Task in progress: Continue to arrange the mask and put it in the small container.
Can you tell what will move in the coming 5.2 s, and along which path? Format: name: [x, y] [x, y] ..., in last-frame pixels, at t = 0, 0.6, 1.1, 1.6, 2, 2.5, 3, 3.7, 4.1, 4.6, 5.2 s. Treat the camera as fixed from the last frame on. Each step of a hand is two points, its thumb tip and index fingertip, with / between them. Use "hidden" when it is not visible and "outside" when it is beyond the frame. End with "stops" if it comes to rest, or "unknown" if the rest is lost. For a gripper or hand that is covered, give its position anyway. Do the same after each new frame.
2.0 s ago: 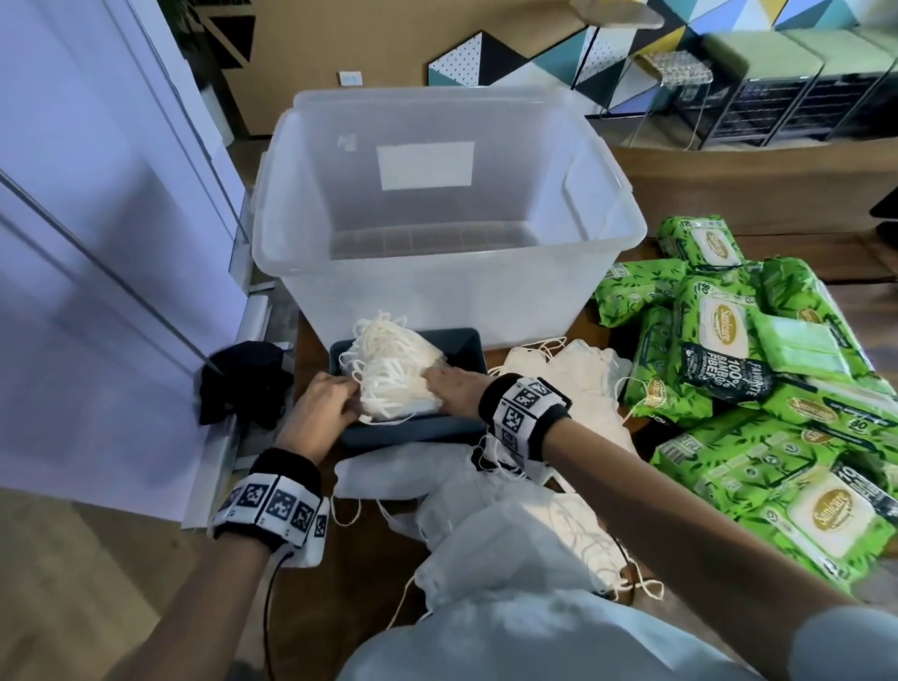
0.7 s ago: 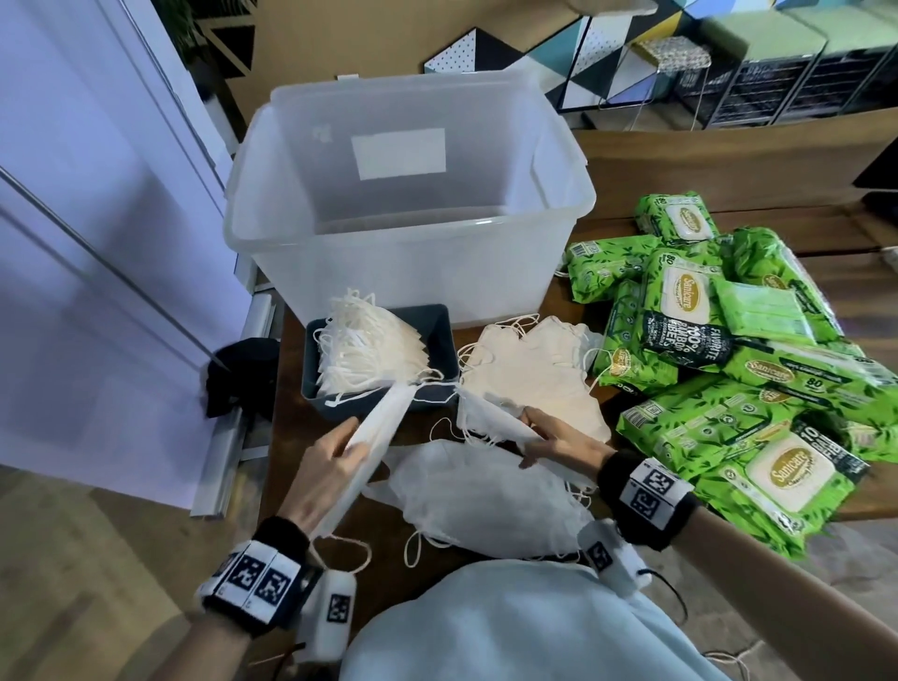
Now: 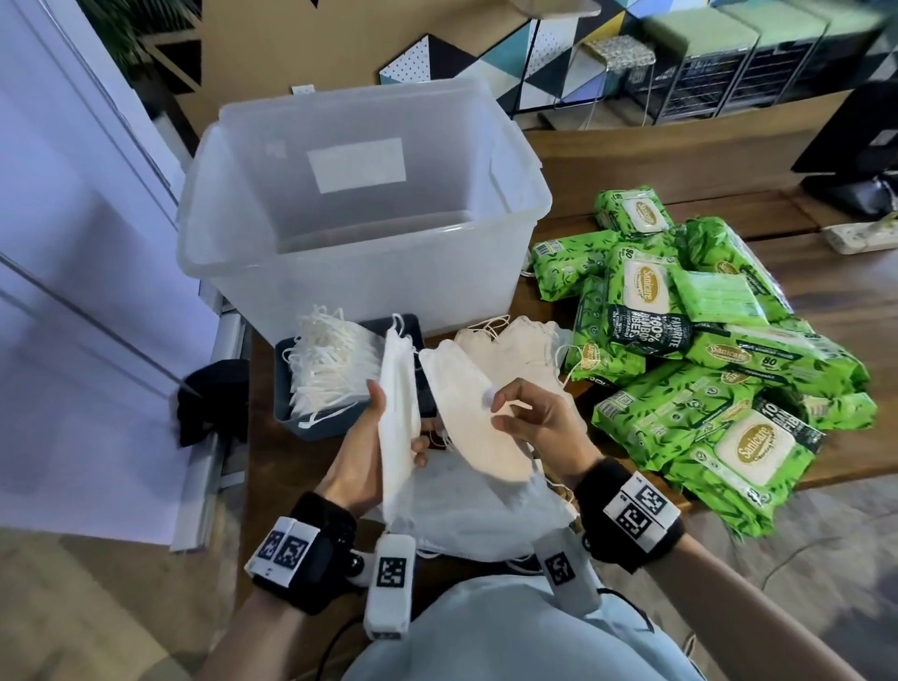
stack of flat white masks: [398, 421] [431, 440] [434, 418] [432, 428] [341, 450] [360, 451] [411, 440] [433, 452] [344, 428] [363, 447] [435, 443]
white folded face mask: [476, 420] [480, 413] [463, 417] [435, 428] hidden hidden hidden hidden hidden hidden hidden
white folded face mask: [470, 513] [470, 513] [470, 513] [470, 513] [452, 506] [481, 457] [504, 419] [440, 471] hidden hidden hidden
white folded face mask: hidden hidden hidden hidden hidden hidden hidden hidden [459, 455] [465, 438] [496, 379]
left hand: [376, 374]/[431, 395] [426, 370]/[466, 391] [425, 392]/[442, 389] [419, 422]/[424, 403] [330, 445]/[331, 416] [349, 443]/[350, 414] [402, 420]/[407, 395] [399, 408]/[431, 404] [324, 410]/[333, 387] [341, 426]/[348, 410] [416, 418]/[424, 399]
right hand: [491, 424]/[494, 415] [489, 415]/[475, 391] [475, 430]/[467, 399] [453, 425]/[452, 391] [488, 534]/[480, 477] [499, 437]/[504, 432] [507, 402]/[496, 379] [458, 436]/[438, 452] [495, 433]/[470, 421] [485, 426]/[486, 415] [515, 391]/[512, 377]

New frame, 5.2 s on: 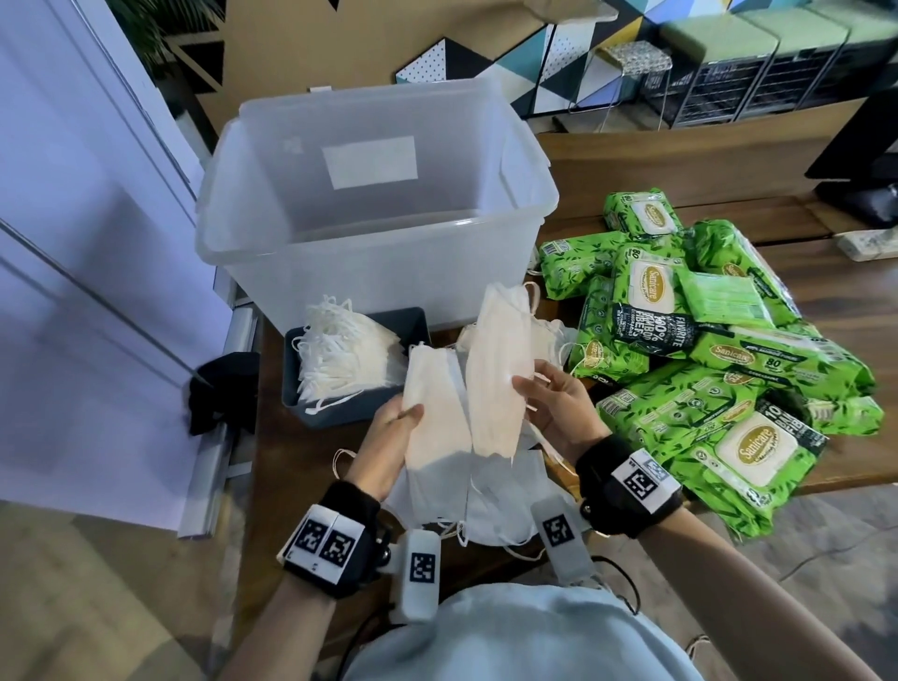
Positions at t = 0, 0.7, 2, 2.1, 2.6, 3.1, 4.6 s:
stack of flat white masks: [436, 433] [446, 438] [276, 448] [287, 444] [316, 436] [360, 412] [372, 372]
white folded face mask: [498, 371] [453, 435] hidden hidden hidden hidden hidden
white folded face mask: hidden hidden [476, 460] [479, 461] [478, 439] [502, 373] hidden
left hand: [418, 406]/[427, 389] [419, 398]/[424, 369] [254, 426]/[259, 407] [269, 419]/[271, 397] [296, 410]/[295, 388] [348, 390]/[347, 342] [376, 364]/[378, 329]
right hand: [516, 383]/[514, 370] [479, 418]/[458, 433] [504, 449]/[509, 422] [489, 475]/[496, 426] [475, 428]/[483, 420] [504, 343]/[515, 343] [483, 361]/[463, 361]

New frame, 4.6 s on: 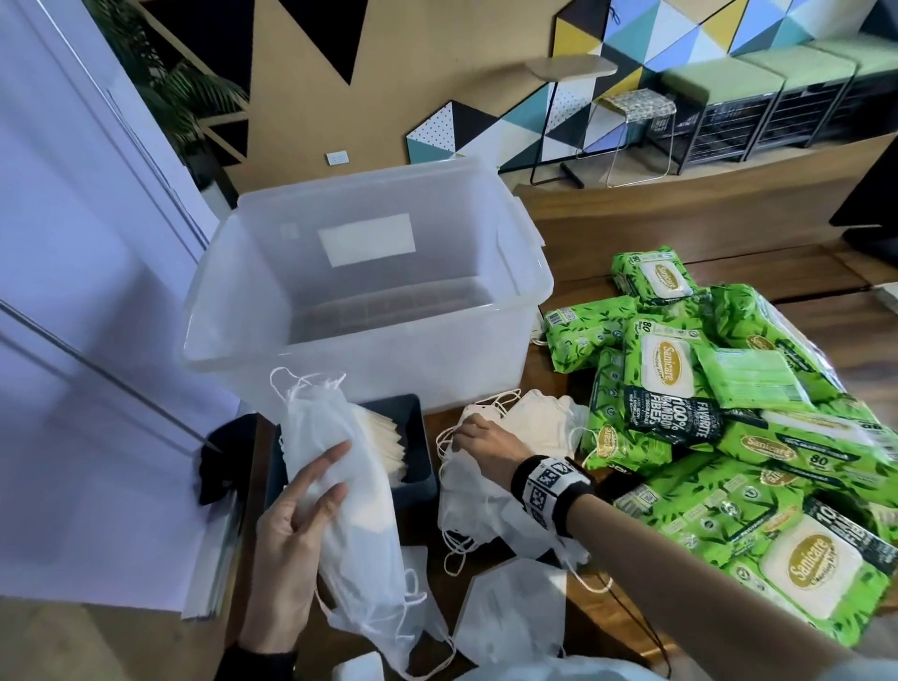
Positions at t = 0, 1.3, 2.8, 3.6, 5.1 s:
stack of flat white masks: [345, 503] [356, 520] [335, 492] [408, 484] [306, 510]
white folded face mask: [488, 484] [492, 514] hidden hidden hidden
white folded face mask: hidden hidden [487, 478] [482, 372] hidden
left hand: [350, 492]/[353, 451] [361, 495]/[361, 457] [312, 479]/[313, 431] [384, 461]/[393, 424] [292, 476]/[289, 447]
right hand: [485, 450]/[464, 450] [539, 481]/[534, 476] [487, 441]/[463, 427] [532, 410]/[502, 383] [513, 415]/[504, 403]

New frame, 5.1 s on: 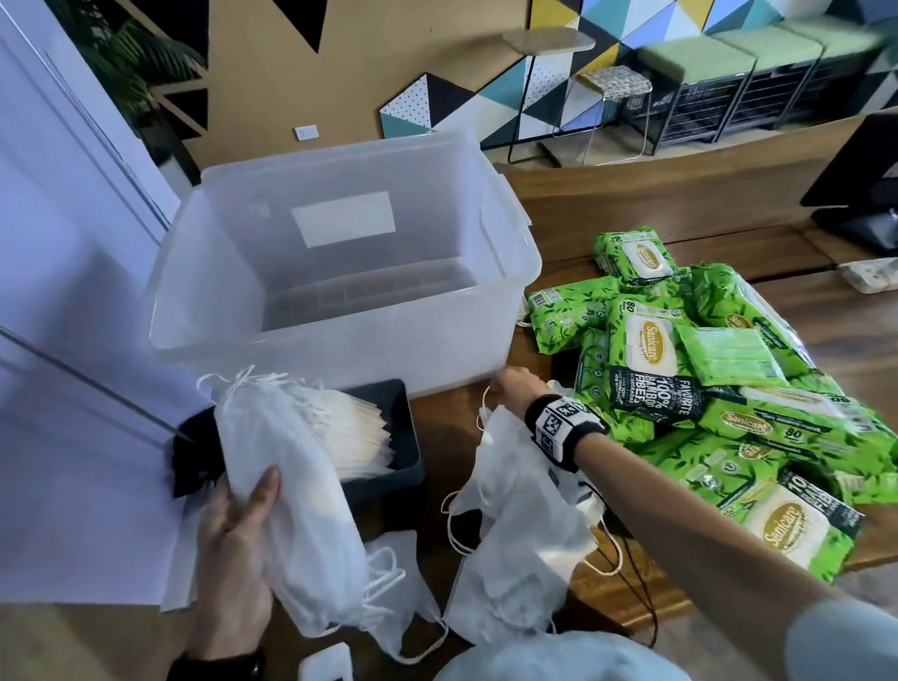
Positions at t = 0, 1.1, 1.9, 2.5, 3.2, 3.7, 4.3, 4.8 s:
stack of flat white masks: [292, 503] [344, 501] [420, 463] [434, 488] [419, 490] [417, 519] [405, 501] [436, 506]
white folded face mask: [526, 421] [494, 387] [443, 449] [440, 488] [422, 490] hidden hidden hidden
left hand: [276, 468]/[271, 438] [331, 467]/[331, 440] [403, 432]/[390, 408] [420, 449]/[436, 433] [420, 463]/[421, 423] [431, 465]/[418, 420] [411, 475]/[404, 434] [444, 472]/[438, 431]
right hand: [499, 396]/[489, 386] [496, 390]/[498, 394] [442, 465]/[439, 419] [466, 463]/[433, 494] [457, 442]/[408, 448] [390, 427]/[372, 356] [478, 343]/[489, 332] [437, 388]/[442, 388]

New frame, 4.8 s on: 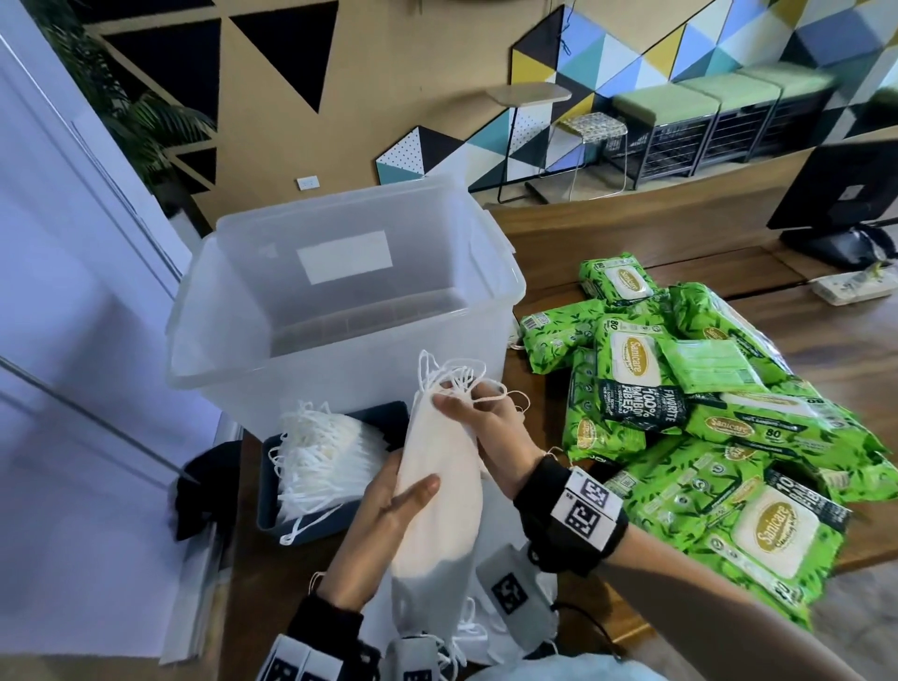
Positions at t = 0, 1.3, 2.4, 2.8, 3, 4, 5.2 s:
stack of flat white masks: [438, 508] [416, 521] [428, 522] [427, 522] [409, 524] [407, 543] [427, 493]
left hand: [444, 474]/[438, 440] [423, 493]/[420, 461] [431, 490]/[431, 477] [428, 485]/[431, 463] [417, 492]/[411, 462] [421, 521]/[417, 485] [435, 453]/[419, 430]
right hand: [435, 399]/[440, 398] [446, 383]/[430, 363] [444, 399]/[443, 396] [424, 400]/[416, 390] [436, 400]/[426, 387] [437, 379]/[425, 351] [402, 427]/[405, 380]

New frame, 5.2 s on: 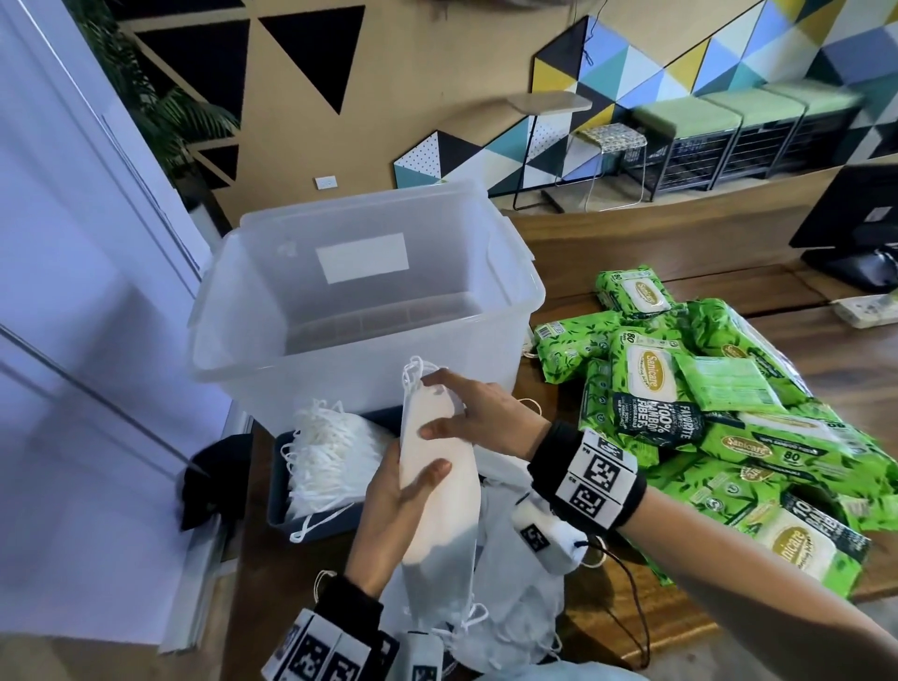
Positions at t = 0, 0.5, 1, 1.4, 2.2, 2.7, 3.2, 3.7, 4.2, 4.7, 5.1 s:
stack of flat white masks: [439, 498] [405, 479] [392, 475] [388, 479] [416, 487] [368, 489] [277, 506] [307, 508] [385, 501] [423, 484] [437, 493]
white folded face mask: hidden [512, 448] [512, 448] [477, 444] [418, 454] [378, 485] hidden hidden hidden hidden hidden
white folded face mask: [510, 559] [510, 559] [510, 559] [510, 559] [510, 559] [510, 559] [510, 559] [518, 523] [524, 488] [453, 477] [441, 493]
left hand: [450, 459]/[433, 434] [399, 437]/[383, 417] [377, 438]/[385, 434] [374, 438]/[380, 434] [378, 440]/[409, 443] [351, 449]/[358, 444] [266, 463]/[268, 463] [289, 458]/[287, 451] [381, 458]/[386, 454] [441, 463]/[450, 450] [386, 437]/[438, 450]
right hand: [417, 431]/[421, 384] [412, 458]/[428, 421] [443, 449]/[439, 447] [486, 461]/[497, 426] [441, 457]/[446, 408] [395, 476]/[390, 437] [531, 527]/[551, 482] [538, 499]/[550, 451] [548, 463]/[551, 457] [466, 424]/[471, 415] [447, 439]/[455, 427]

